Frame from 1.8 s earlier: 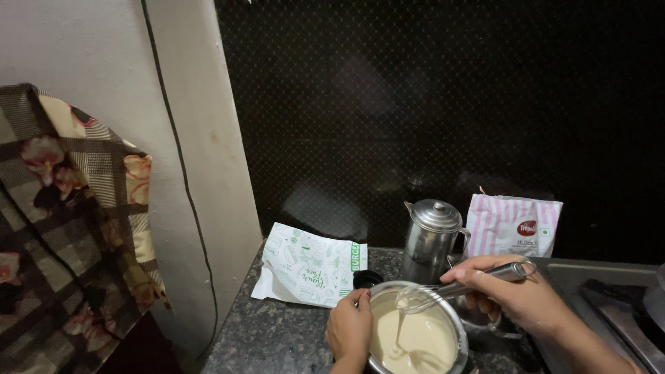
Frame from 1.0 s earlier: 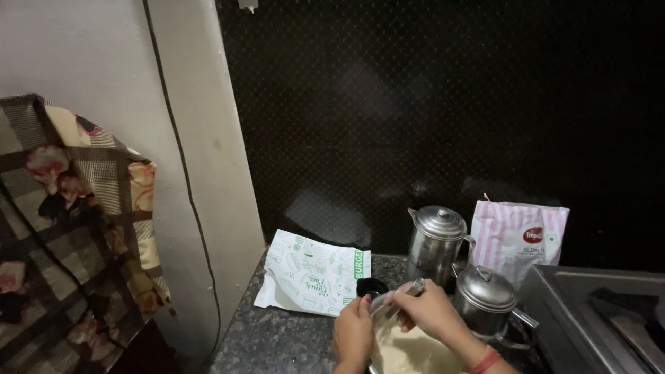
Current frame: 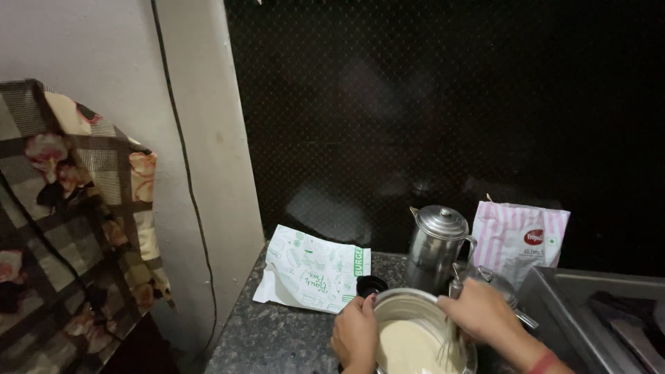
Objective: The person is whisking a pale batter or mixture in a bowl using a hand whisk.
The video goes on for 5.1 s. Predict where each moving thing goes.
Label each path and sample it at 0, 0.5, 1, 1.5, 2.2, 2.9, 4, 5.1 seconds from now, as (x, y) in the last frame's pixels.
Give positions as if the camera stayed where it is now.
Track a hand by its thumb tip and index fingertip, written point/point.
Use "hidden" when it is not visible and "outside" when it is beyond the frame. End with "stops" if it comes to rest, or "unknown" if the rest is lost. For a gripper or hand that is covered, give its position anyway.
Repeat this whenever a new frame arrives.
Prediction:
steel hand whisk: (453, 320) (426, 314) (413, 320) (424, 336) (407, 321) (413, 305) (405, 313) (464, 296)
left hand: (370, 296)/(368, 310) (369, 294)/(367, 307) (369, 295)/(367, 309) (368, 295)/(367, 309) (366, 296)/(365, 310) (367, 295)/(365, 309) (366, 298)/(363, 313) (362, 293)/(355, 300)
right hand: (442, 298)/(461, 309) (404, 309)/(408, 309) (403, 312)/(399, 323) (412, 334)/(417, 353) (402, 318)/(396, 325) (402, 300)/(407, 303) (395, 306)/(394, 315) (477, 281)/(455, 287)

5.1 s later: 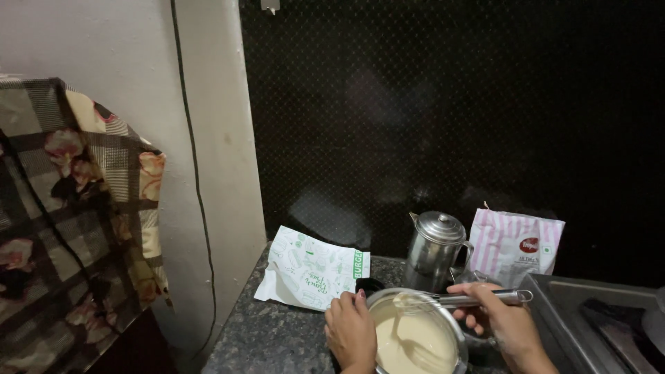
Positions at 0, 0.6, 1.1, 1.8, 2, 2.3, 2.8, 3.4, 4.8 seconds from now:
steel hand whisk: (461, 300) (460, 303) (445, 314) (420, 317) stops
small black measuring cup: (369, 287) (369, 287) (369, 287) (370, 290) (368, 291) (367, 290) (367, 279) (379, 260) (395, 293)
left hand: (362, 294)/(354, 301) (365, 300)/(356, 303) (357, 284)/(348, 283) (354, 294)/(342, 296) (355, 294)/(342, 297) (353, 295)/(341, 301) (347, 283)/(348, 284) (364, 262)/(356, 264) (378, 299)/(369, 292)
right hand: (475, 285)/(453, 291) (474, 288)/(454, 293) (451, 300)/(435, 306) (427, 304)/(417, 307) (427, 304)/(415, 311) (427, 303)/(415, 308) (428, 303)/(418, 308) stops

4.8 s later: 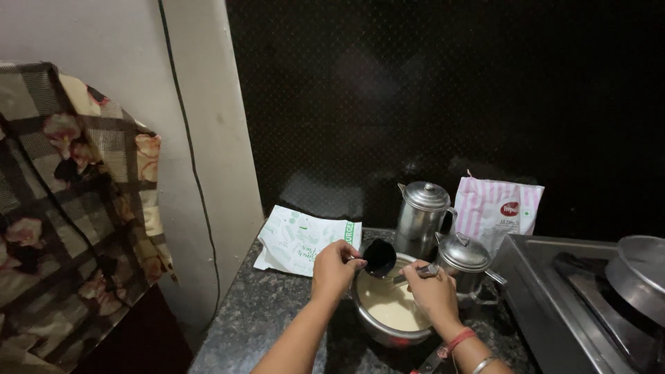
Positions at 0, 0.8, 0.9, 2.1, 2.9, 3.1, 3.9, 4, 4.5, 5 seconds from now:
steel hand whisk: (406, 277) (405, 279) (405, 278) (402, 281) (411, 295) (411, 268) (381, 269) (387, 278) (381, 274) (398, 260)
small black measuring cup: (378, 258) (380, 260) (380, 260) (360, 257) stops
left hand: (363, 263)/(354, 258) (363, 264)/(354, 260) (364, 264)/(353, 260) (338, 267)/(343, 264) (361, 256)/(356, 266) stops
right hand: (407, 267)/(405, 274) (407, 268)/(405, 275) (407, 268)/(405, 275) (404, 270)/(405, 278) (401, 282)/(400, 293) (409, 263)/(416, 273) (377, 256)/(376, 266) (377, 268)/(376, 279) (380, 263)/(380, 266) (397, 255)/(409, 257)

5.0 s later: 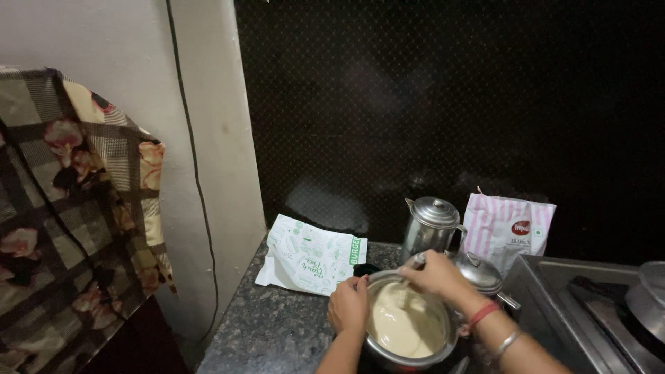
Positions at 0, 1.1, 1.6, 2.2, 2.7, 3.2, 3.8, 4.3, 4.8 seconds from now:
steel hand whisk: (405, 278) (432, 294) (428, 316) (407, 300) stops
left hand: (364, 276)/(360, 282) (367, 277)/(363, 285) (365, 276)/(362, 288) (367, 277)/(361, 278) (373, 282)/(371, 258) (387, 287)/(385, 264) (383, 287)/(380, 264) (371, 277)/(363, 261) (368, 271)/(363, 281)
right hand: (404, 274)/(416, 275) (429, 292)/(437, 292) (415, 306)/(415, 314) (406, 295)/(402, 281) (403, 294)/(399, 281) (403, 294)/(399, 279) (400, 295)/(399, 277) (403, 295)/(403, 278) (404, 290)/(408, 275)

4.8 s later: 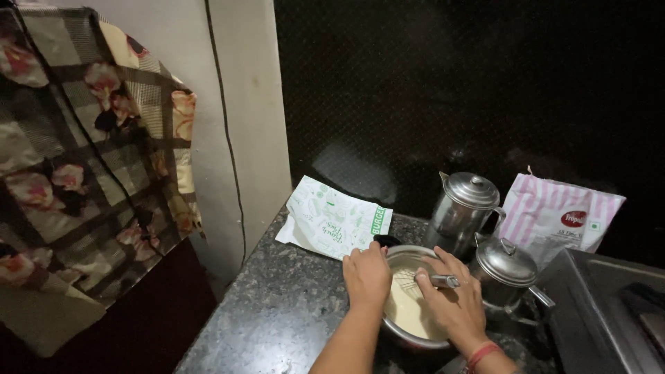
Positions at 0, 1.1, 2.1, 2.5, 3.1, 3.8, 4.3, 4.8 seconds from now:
steel hand whisk: (426, 280) (420, 285) (443, 301) (407, 291) (404, 288) (439, 305) (432, 306) (419, 302)
right hand: (420, 272)/(427, 258) (413, 280)/(422, 269) (430, 311)/(434, 313) (393, 285)/(394, 294) (392, 288)/(391, 295) (431, 307)/(438, 313) (420, 305)/(425, 313) (401, 300)/(400, 312)

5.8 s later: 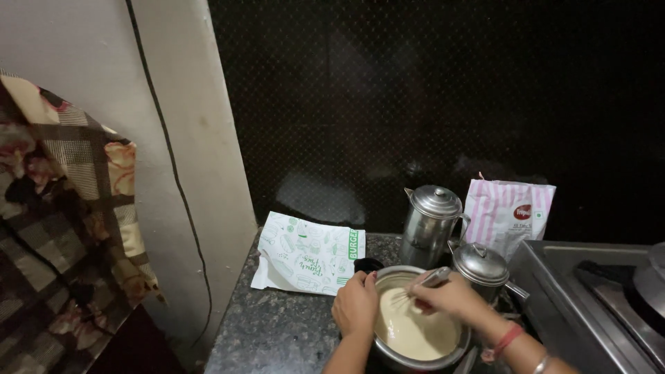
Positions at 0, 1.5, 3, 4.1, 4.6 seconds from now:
steel hand whisk: (418, 289) (438, 284) (453, 237) (451, 242) (436, 281)
right hand: (412, 286)/(411, 293) (430, 280)/(435, 289) (440, 226)/(438, 240) (437, 234)/(437, 243) (433, 269)/(442, 278)

